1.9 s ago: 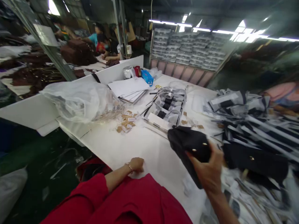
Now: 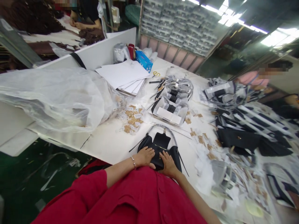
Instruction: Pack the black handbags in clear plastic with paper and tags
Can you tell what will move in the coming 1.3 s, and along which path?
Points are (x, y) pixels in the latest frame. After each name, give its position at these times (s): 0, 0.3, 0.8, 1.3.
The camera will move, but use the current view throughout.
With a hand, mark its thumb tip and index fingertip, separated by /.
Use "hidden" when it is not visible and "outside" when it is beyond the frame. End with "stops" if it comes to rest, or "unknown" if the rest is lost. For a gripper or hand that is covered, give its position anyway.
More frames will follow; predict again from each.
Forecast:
left hand: (157, 168)/(156, 156) (156, 157)/(151, 156) (153, 150)/(156, 145) (147, 130)/(147, 129)
right hand: (158, 172)/(158, 153) (159, 159)/(158, 155) (158, 154)/(157, 155) (158, 150)/(157, 151)

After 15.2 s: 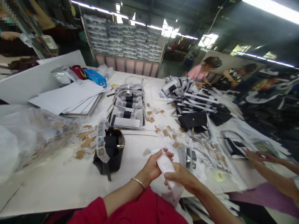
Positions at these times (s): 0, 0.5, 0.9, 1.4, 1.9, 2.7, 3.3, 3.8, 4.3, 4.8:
bundle of white wrapping strips: (167, 169) (159, 171) (154, 156) (150, 152) (150, 150) (147, 140) (146, 137) (144, 135) (149, 145) (150, 148)
small cluster of brown paper tags: (153, 114) (153, 114) (153, 114) (153, 114) (153, 114) (155, 114) (157, 111) (162, 112) (181, 139) hidden
left hand: (162, 149)/(166, 150) (156, 145)/(155, 144) (151, 133)/(150, 133) (145, 132)/(144, 132) (145, 133)/(144, 133) (145, 132)/(145, 131) (144, 132)/(144, 133) (144, 132)/(144, 134) (145, 132)/(144, 132) (145, 132)/(144, 131)

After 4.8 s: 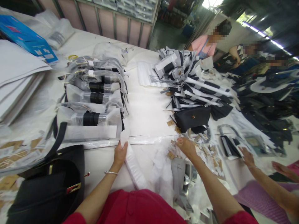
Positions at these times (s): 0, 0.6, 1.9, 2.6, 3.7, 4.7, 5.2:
bundle of white wrapping strips: (134, 167) (132, 157) (129, 172) (157, 189) outside outside outside
left hand: (127, 142)/(126, 139) (127, 142)/(126, 139) (127, 143)/(127, 138) (152, 145)/(151, 143) (154, 176)/(156, 165) (160, 166)/(160, 154) outside
right hand: (176, 143)/(177, 142) (145, 157)/(141, 151) (148, 154)/(146, 148) (141, 187)/(137, 182) (141, 193)/(143, 190) unknown

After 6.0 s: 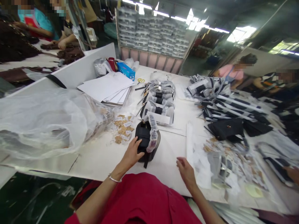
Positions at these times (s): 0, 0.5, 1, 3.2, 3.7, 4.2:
black handbag with plastic-wrapped handle: (148, 141) (148, 139) (153, 146) (165, 138) stops
left hand: (141, 152)/(141, 140) (141, 152)/(141, 140) (142, 148)/(143, 137) (165, 142)/(159, 140) (160, 147)/(153, 137) (153, 157)/(149, 153)
right hand: (177, 162)/(176, 160) (153, 144)/(150, 140) unknown

